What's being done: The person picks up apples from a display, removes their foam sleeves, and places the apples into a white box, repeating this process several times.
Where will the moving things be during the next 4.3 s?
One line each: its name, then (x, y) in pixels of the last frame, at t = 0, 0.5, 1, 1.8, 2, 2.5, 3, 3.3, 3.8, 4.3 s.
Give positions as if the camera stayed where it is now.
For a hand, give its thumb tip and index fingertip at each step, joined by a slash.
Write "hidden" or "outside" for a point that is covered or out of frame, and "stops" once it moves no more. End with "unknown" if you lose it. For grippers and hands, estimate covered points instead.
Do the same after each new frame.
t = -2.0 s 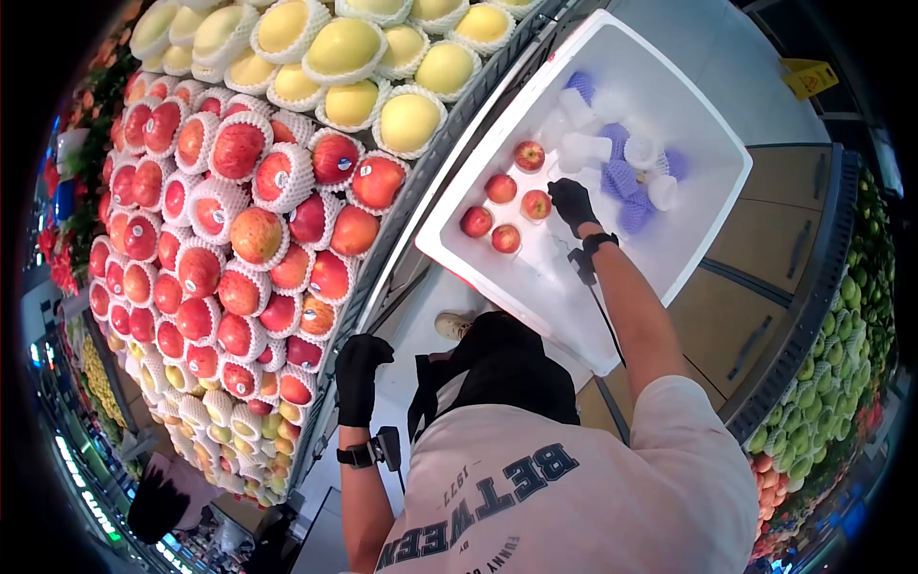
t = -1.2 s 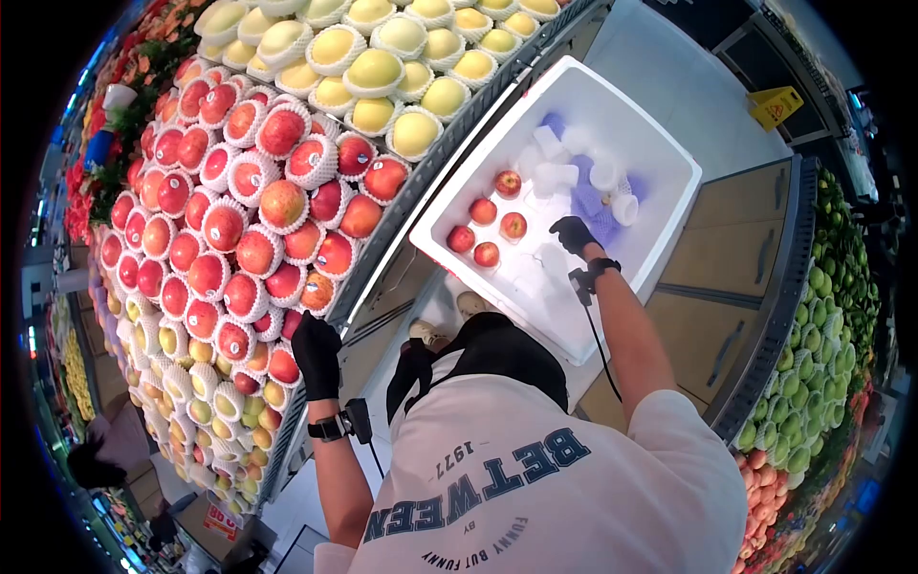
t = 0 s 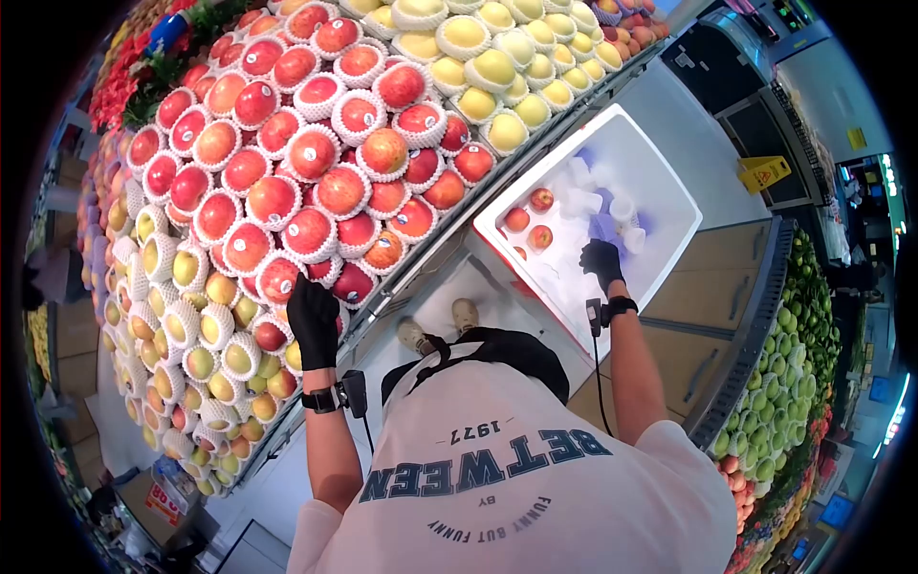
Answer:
red apple: (174, 108) (174, 108) (174, 108) (174, 108) (174, 108) (171, 112) (165, 90) (178, 77) (271, 190) (337, 258)
white foam net sleeve: (172, 110) (172, 110) (172, 110) (172, 110) (172, 110) (167, 118) (161, 96) (173, 88) (260, 198) (319, 256)
left hand: (301, 278)/(308, 298) (283, 296)/(297, 314) (250, 307)/(250, 311) (215, 352)/(231, 365) (222, 358)/(238, 368) (240, 378)/(247, 390) (232, 397)/(239, 403) (221, 384)/(237, 391) (245, 326)/(243, 301) (317, 280)/(323, 255)
right hand: (586, 243)/(582, 250) (544, 202)/(541, 215) (437, 135)/(445, 139) (236, 58)/(236, 33) (183, 101)/(179, 73) (170, 141)/(161, 104) (159, 112)/(159, 82) (170, 103)/(168, 67) (262, 228)/(253, 163) (334, 293)/(335, 218)

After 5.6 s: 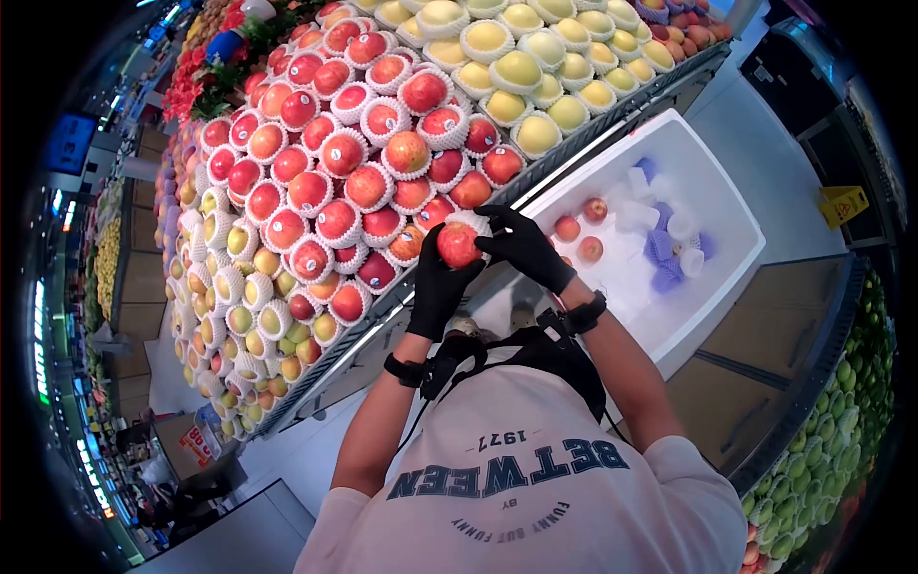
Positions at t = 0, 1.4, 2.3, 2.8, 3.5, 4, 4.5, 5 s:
red apple: (459, 244) (508, 269) (612, 252) (621, 283) (613, 287) stops
left hand: (482, 263)/(449, 226) (521, 297)/(501, 245) (482, 282)/(472, 250) (459, 286)/(452, 266) (448, 296)/(443, 280) (455, 287)/(451, 274) (447, 282)/(450, 281) (424, 271)/(423, 293)
right hand: (479, 243)/(480, 212) (538, 273)/(534, 247) (622, 247)/(609, 239) (616, 283)/(619, 284) (603, 286)/(607, 288) (597, 288)/(615, 288) (617, 294)/(620, 296) (623, 285)/(623, 287)

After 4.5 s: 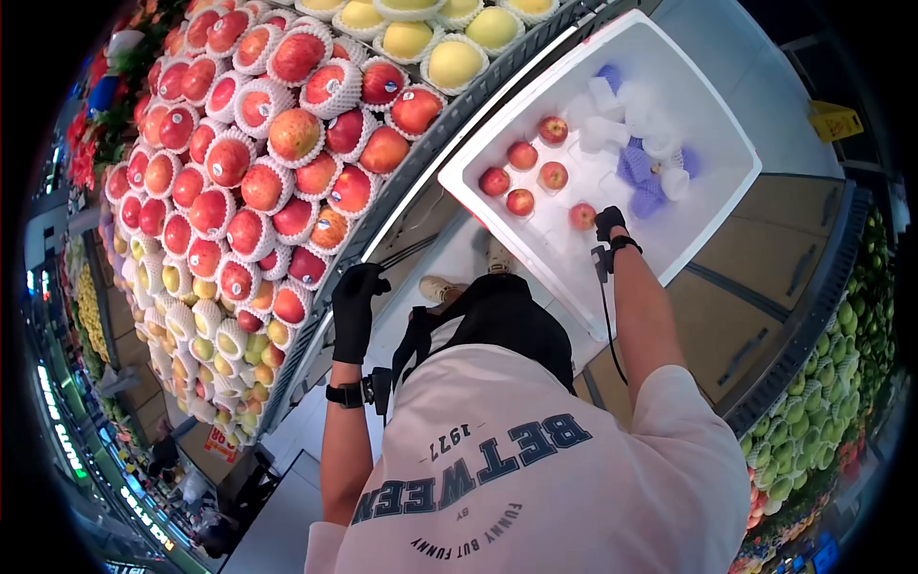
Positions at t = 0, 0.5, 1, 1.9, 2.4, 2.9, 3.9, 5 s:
red apple with sticker: (201, 32) (201, 32) (201, 32) (201, 32) (201, 32) (201, 32) (193, 38) (172, 277)
white foam net sleeve: (199, 36) (199, 36) (199, 36) (199, 36) (199, 36) (199, 36) (194, 43) (173, 270)
left hand: (375, 273)/(379, 268) (342, 271)/(349, 295) (332, 292)/(338, 316) (266, 303)/(276, 316) (226, 323)/(239, 336) (219, 313)/(219, 323) (203, 349)/(212, 360) (185, 309)/(179, 283)
right hand: (591, 222)/(594, 223) (595, 218)/(596, 219) (627, 197)/(632, 212) (539, 156)/(539, 172) (423, 150)/(425, 148) (279, 79)/(296, 81) (189, 51)/(189, 19) (183, 294)/(168, 242)

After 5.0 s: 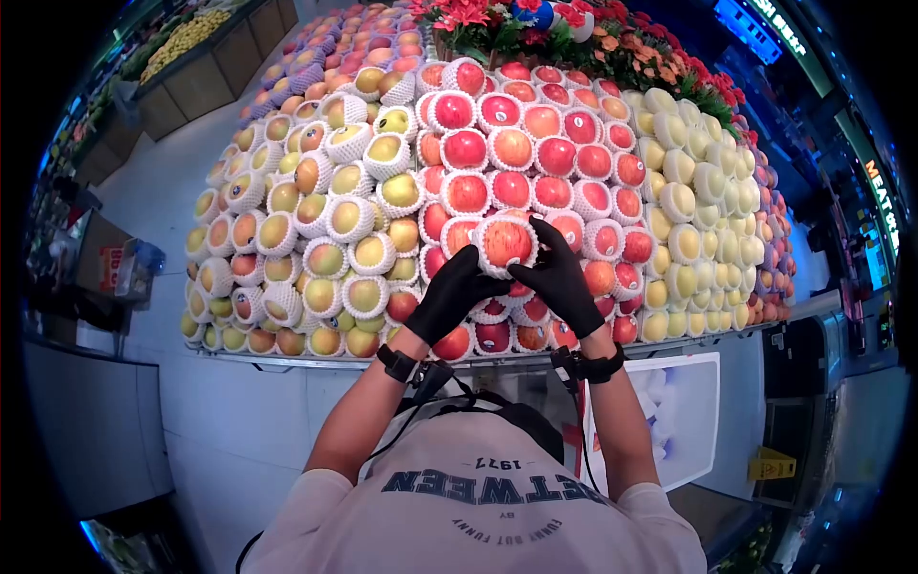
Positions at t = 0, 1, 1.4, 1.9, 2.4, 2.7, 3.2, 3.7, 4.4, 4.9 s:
red apple with sticker: (506, 243) (513, 292) (550, 327) (589, 357) (602, 368) (593, 379) (623, 409) (640, 424) (593, 449) (623, 422)
white foam net sleeve: (506, 238) (526, 273) (560, 298) (588, 341) (609, 377) (637, 413) hidden hidden (639, 404) (639, 404)
left hand: (503, 281)/(502, 253) (500, 310)/(487, 269) (559, 356)/(543, 289) (595, 374)/(588, 336) (603, 391)/(610, 371) (593, 374)/(589, 373) (629, 402)/(622, 398) (631, 405)/(626, 398) (559, 378)/(559, 375) (528, 381)/(529, 378)
right hand: (510, 270)/(530, 224) (531, 301)/(537, 276) (579, 321)/(578, 308) (620, 352)/(615, 347) (655, 393)/(643, 392) (664, 434)/(659, 429) (660, 438)/(658, 424) (632, 433)/(636, 412) (584, 455)/(592, 446) (613, 419)/(624, 422)

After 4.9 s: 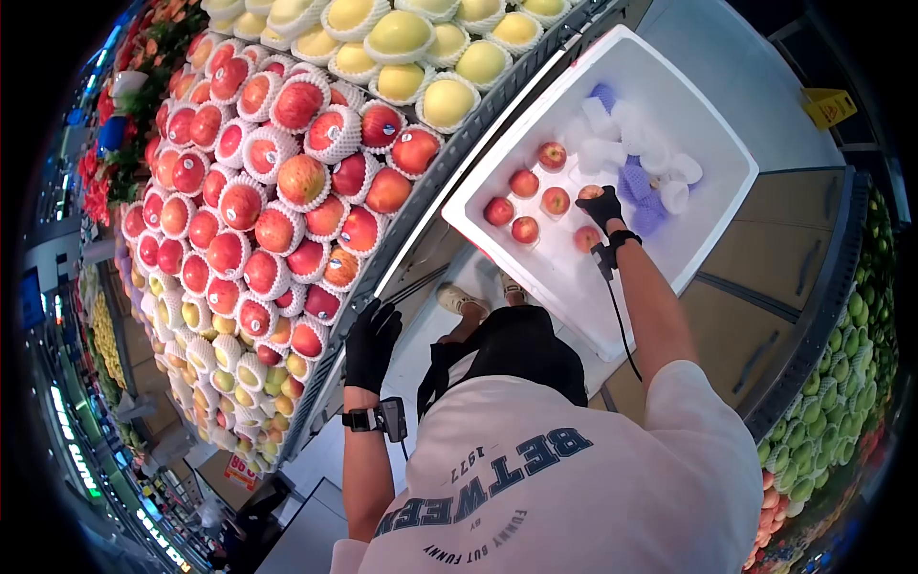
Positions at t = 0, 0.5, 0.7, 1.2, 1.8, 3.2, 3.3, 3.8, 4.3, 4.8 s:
red apple with sticker: (591, 198) (577, 178) stops
left hand: (368, 315)/(379, 302) (367, 329)/(376, 317) (368, 324)/(376, 312) (376, 315)/(384, 302) (358, 305)/(359, 324) (262, 361)/(268, 378) (258, 366)/(264, 381) (241, 371)/(247, 384) stops
right hand: (576, 204)/(598, 193) (563, 186)/(588, 163) (568, 182)/(599, 160) (593, 192)/(597, 170) (597, 200)/(600, 214) (575, 256)/(578, 260) (558, 249)/(557, 250) (357, 158)/(352, 161) (228, 105)/(245, 92) (201, 115)/(199, 81)

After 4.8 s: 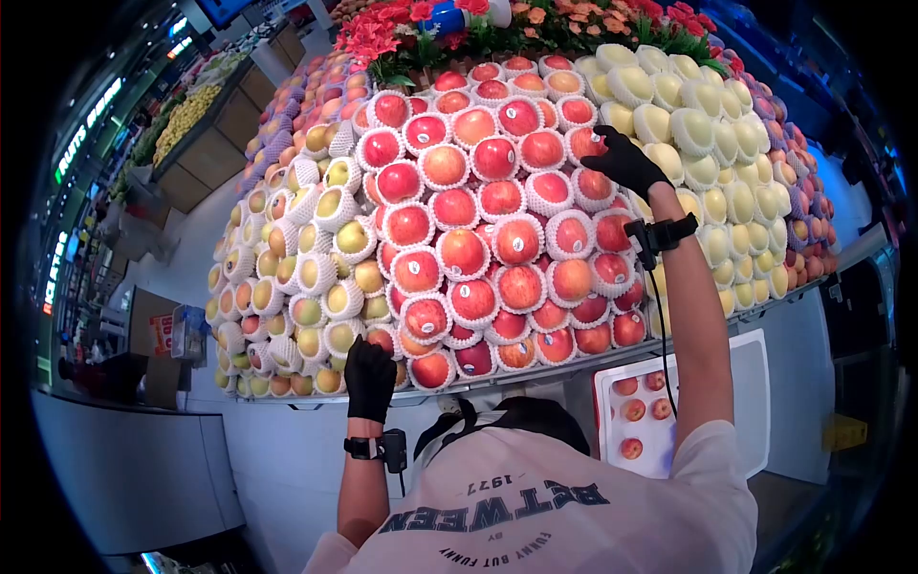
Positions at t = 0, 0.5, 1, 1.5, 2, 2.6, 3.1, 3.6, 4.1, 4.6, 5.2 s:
red apple: (390, 109) (390, 109) (385, 107) (387, 97) (429, 141) (432, 299) (418, 334) (419, 375) (409, 381) (446, 394) (597, 416)
white foam net sleeve: (383, 110) (383, 110) (375, 109) (380, 99) (417, 147) (423, 301) (408, 330) (415, 373) (393, 364) (418, 363) (453, 359)
left hand: (362, 342)/(365, 358) (345, 344)/(348, 354) (330, 355)/(336, 352) (322, 360)/(327, 362) (362, 326)/(370, 308) (397, 304)/(436, 295) (374, 345)/(416, 333) (369, 371)/(404, 365) (363, 387)/(389, 369) (413, 395)/(413, 372) (461, 391)/(475, 375)
right hand: (584, 161)/(595, 130) (462, 132)/(473, 99) (366, 123)/(391, 85) (370, 114)/(392, 79) (406, 166)/(421, 120) (427, 327)/(438, 268) (403, 361)/(423, 308) (429, 378)/(432, 358) (396, 407)/(419, 376) (417, 418)/(445, 381) (581, 446)/(603, 410)

